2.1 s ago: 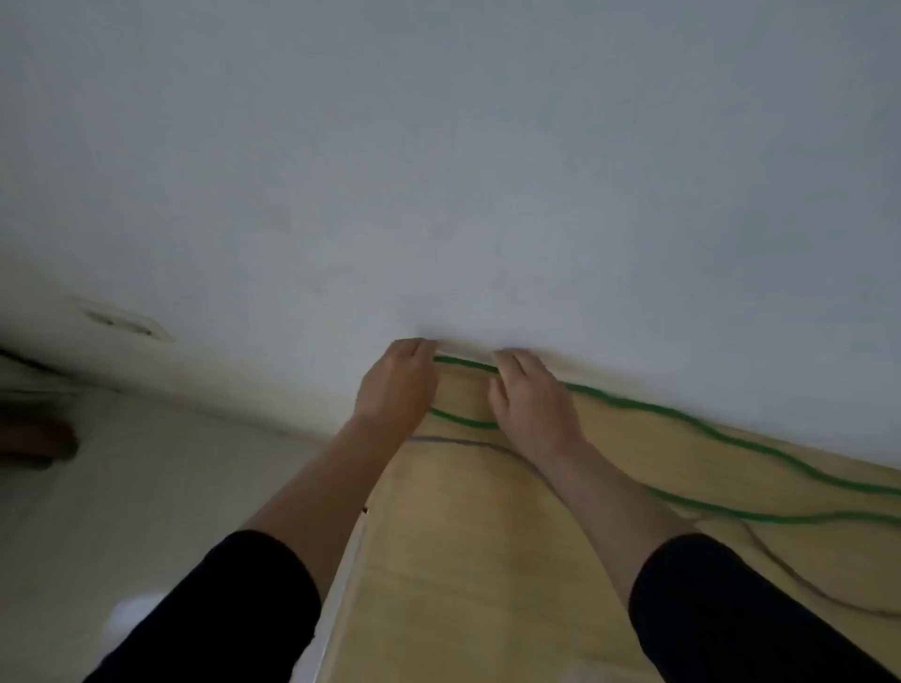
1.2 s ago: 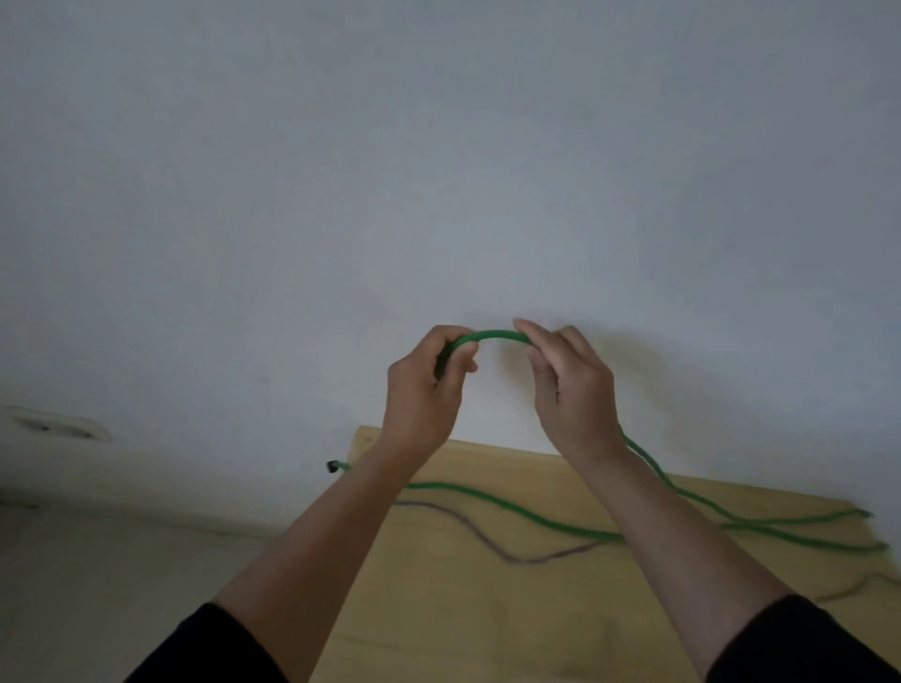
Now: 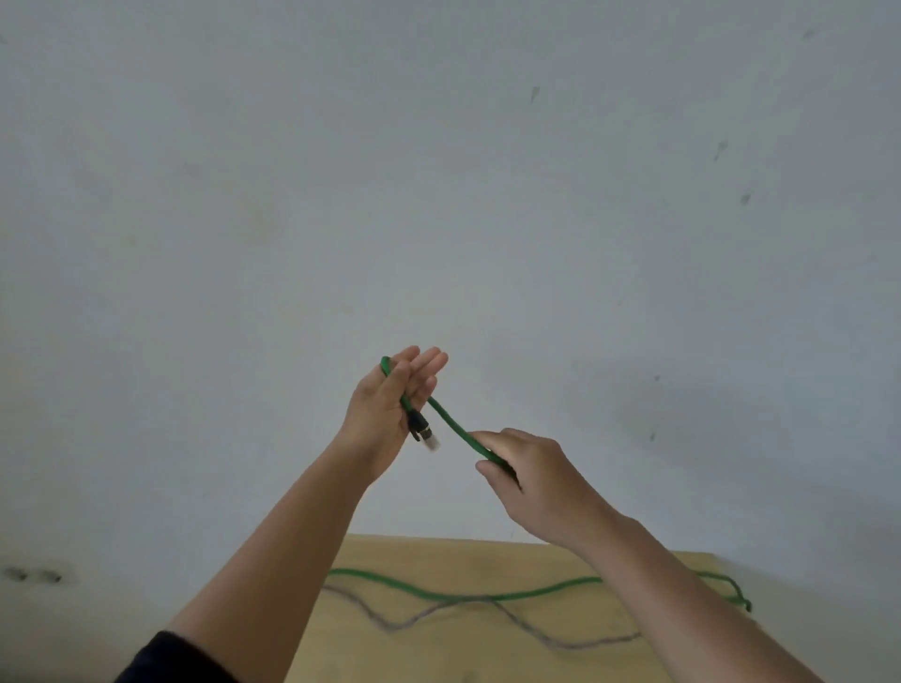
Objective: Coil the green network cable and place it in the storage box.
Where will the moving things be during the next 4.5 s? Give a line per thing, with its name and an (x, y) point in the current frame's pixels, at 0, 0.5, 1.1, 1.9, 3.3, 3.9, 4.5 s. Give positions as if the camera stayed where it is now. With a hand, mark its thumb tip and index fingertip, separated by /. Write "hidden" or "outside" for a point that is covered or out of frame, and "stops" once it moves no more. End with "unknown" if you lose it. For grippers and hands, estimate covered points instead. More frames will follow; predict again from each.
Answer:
green network cable: (476, 445) (474, 431) (609, 442) (616, 436) (580, 477) (555, 391) (498, 418)
left hand: (412, 360)/(423, 350) (454, 375)/(467, 367) (472, 390)/(525, 420) (515, 355)/(573, 382) (539, 337)/(583, 369) (513, 315)/(559, 317) (457, 311)/(484, 315)
right hand: (480, 454)/(464, 451) (490, 430)/(488, 435) (517, 359)/(510, 367) (547, 345)/(533, 356) (546, 398)/(553, 440) (572, 412)/(545, 399) (529, 444)/(534, 457)

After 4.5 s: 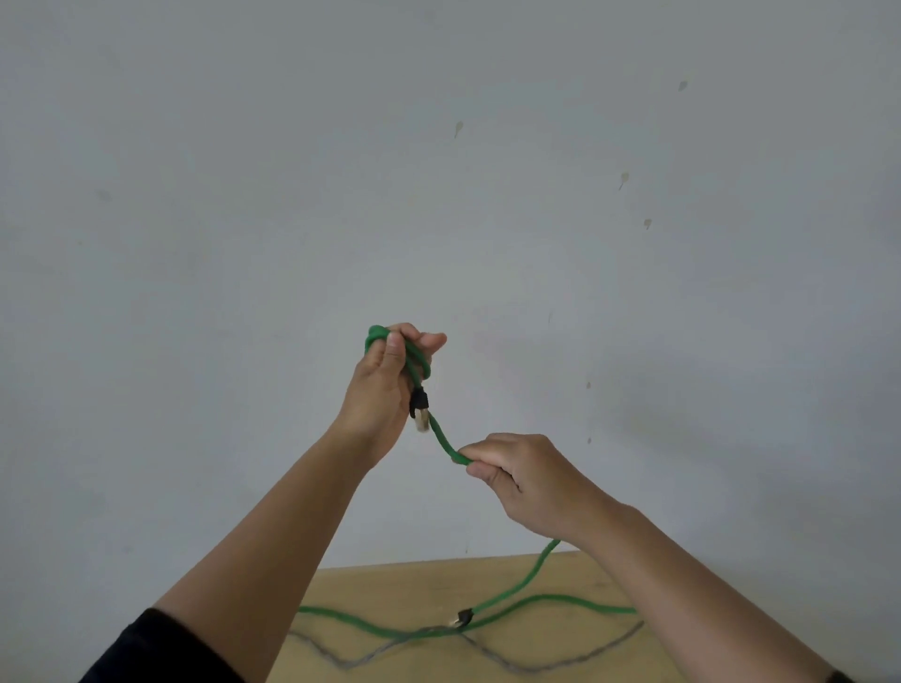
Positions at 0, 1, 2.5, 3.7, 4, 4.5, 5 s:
green network cable: (439, 435) (514, 399) (507, 450) (456, 412) (477, 433) (479, 435) (443, 412)
left hand: (395, 333)/(421, 336) (473, 341)/(499, 375) (476, 400)/(482, 452) (396, 385)/(426, 367) (423, 408)/(456, 392) (433, 407)/(462, 389) (389, 398)/(416, 376)
right hand: (471, 458)/(476, 470) (521, 356)/(512, 376) (484, 396)/(479, 427) (533, 370)/(519, 361) (537, 388)/(524, 380) (499, 418)/(491, 411) (442, 444)/(429, 392)

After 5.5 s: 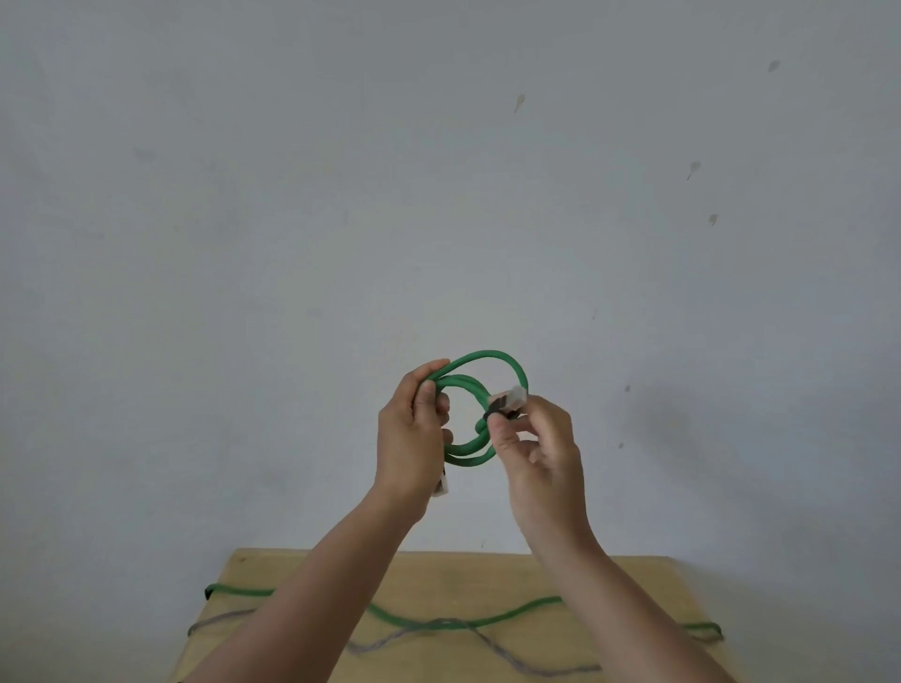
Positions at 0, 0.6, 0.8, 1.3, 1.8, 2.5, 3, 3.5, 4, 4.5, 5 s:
green network cable: (476, 403) (439, 405) (466, 419) (483, 447) (488, 455) (486, 459) (485, 472) (471, 471) (453, 483) (413, 455) (410, 602)
left hand: (423, 384)/(452, 364) (375, 366)/(404, 351) (409, 375)/(441, 367) (430, 383)/(456, 406) (441, 384)/(461, 421) (460, 402)/(470, 413) (448, 405)/(483, 417) (437, 402)/(478, 415) (425, 407)/(459, 426) (355, 405)/(390, 413) (363, 573)/(384, 547)
right hand: (483, 419)/(480, 411) (551, 388)/(524, 379) (537, 381)/(525, 383) (501, 396)/(499, 406) (498, 412)/(500, 416) (488, 403)/(497, 417) (476, 422)/(487, 430) (487, 432)/(466, 429) (481, 452)/(469, 450) (449, 441)/(441, 423) (425, 606)/(418, 596)

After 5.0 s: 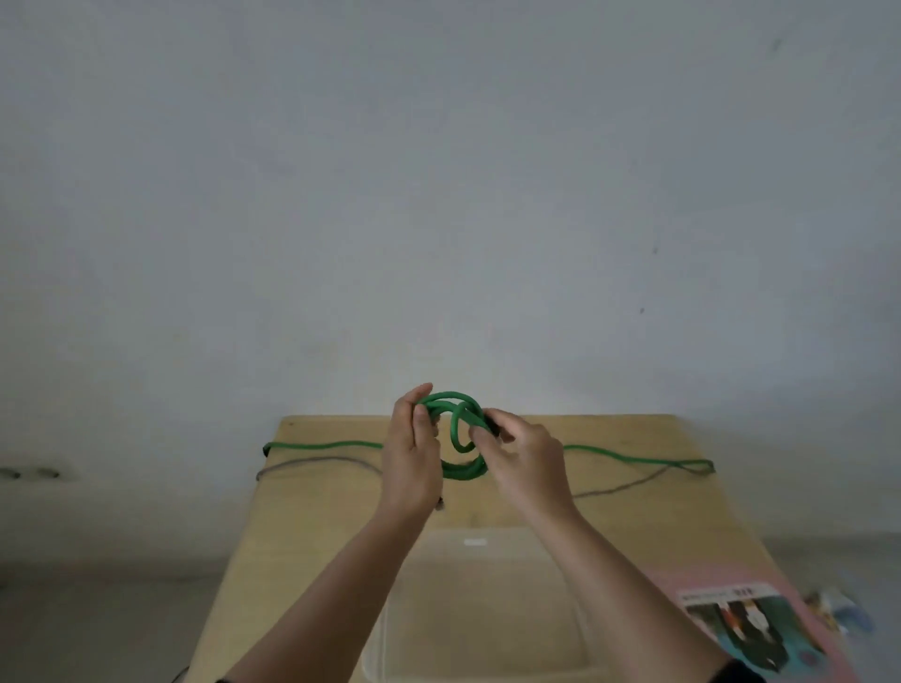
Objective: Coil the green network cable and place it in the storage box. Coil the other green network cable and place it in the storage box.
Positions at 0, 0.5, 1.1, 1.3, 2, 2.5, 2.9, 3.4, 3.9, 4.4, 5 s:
green network cable: (456, 434) (458, 587) (439, 589) (436, 590) (426, 598) (428, 591) (415, 606) (415, 606) hidden hidden hidden
green network cable: (574, 448) (574, 448) (574, 448) (574, 448) (574, 448) (574, 448) (574, 448) (574, 448) (434, 441) (424, 435) (483, 332)
left hand: (418, 404)/(434, 386) (432, 577)/(420, 554) (406, 590)/(406, 556) (401, 591)/(398, 556) (404, 583)/(400, 557) (409, 586)/(408, 546) (329, 496)/(331, 479) (277, 436)/(285, 424) (288, 437)/(297, 425) (292, 426)/(297, 428) (332, 293)/(349, 300)
right hand: (475, 427)/(468, 421) (481, 583)/(484, 553) (444, 578)/(455, 562) (439, 585)/(450, 573) (435, 592)/(434, 560) (437, 595)/(434, 578) (402, 516)/(405, 490) (347, 447)/(352, 432) (346, 438)/(344, 421) (360, 432)/(336, 412) (407, 287)/(395, 268)

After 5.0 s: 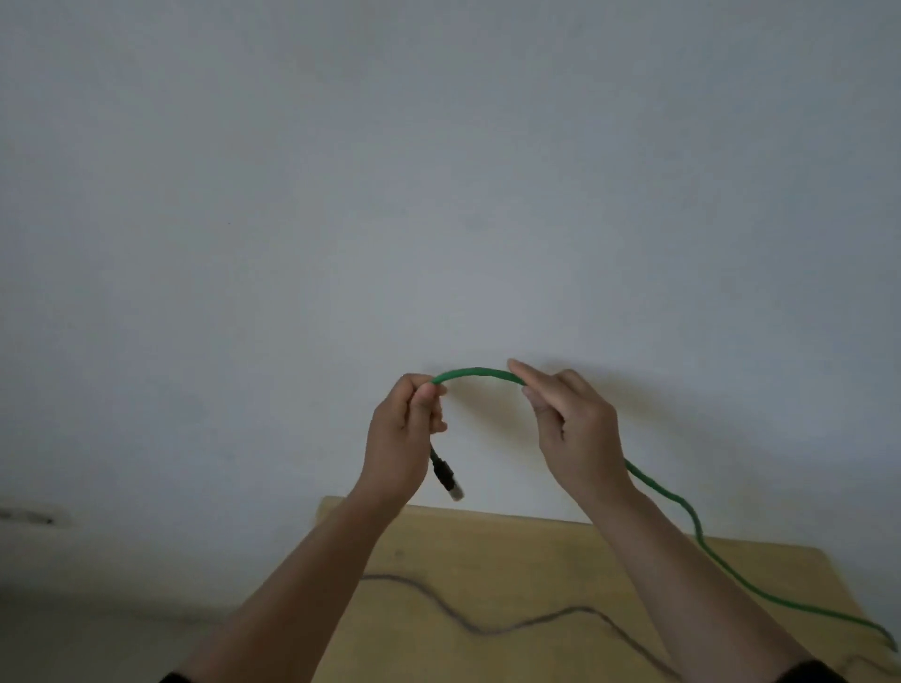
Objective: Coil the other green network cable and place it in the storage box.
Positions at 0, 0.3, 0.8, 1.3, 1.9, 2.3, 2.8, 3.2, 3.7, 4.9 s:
green network cable: (655, 484) (608, 333) (711, 404) (737, 435) outside (738, 357) (714, 411) (786, 457) (717, 371) (727, 450)
left hand: (423, 383)/(446, 397) (616, 378)/(660, 406) (740, 286)/(751, 261) (789, 287)/(815, 250) outside (836, 247)/outside outside outside (893, 331)/outside outside
right hand: (533, 388)/(517, 358) (731, 367)/(701, 331) outside/(866, 437) outside outside (893, 454)/(837, 440) outside outside (879, 441)/(815, 417) outside

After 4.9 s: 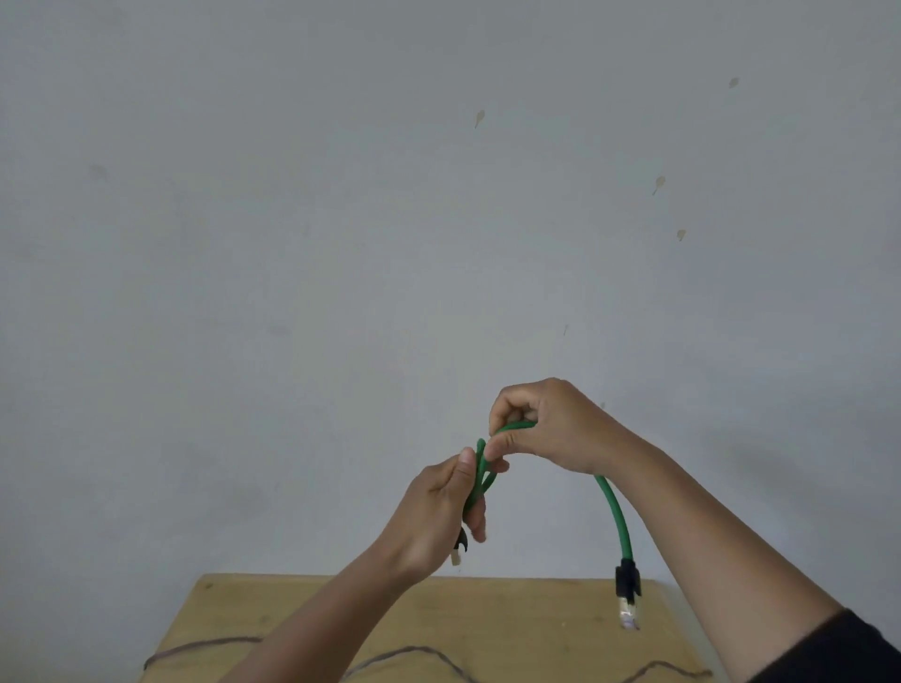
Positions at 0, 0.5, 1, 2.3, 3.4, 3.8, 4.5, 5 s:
green network cable: (483, 473) (462, 438) (466, 447) (439, 443) (449, 456) (452, 459) (435, 424) (403, 444)
left hand: (472, 444)/(511, 481) (416, 396)/(471, 428) (416, 410)/(444, 450) (394, 409)/(391, 438) (406, 415)/(434, 410) (422, 413)/(440, 410) (401, 400)/(425, 398) (380, 402)/(411, 410)
right hand: (477, 453)/(495, 443) (504, 425)/(489, 427) (515, 383)/(516, 389) (515, 401)/(507, 388) (500, 421)/(492, 410) (483, 436)/(479, 423) (435, 447)/(434, 432) (419, 436)/(403, 437)

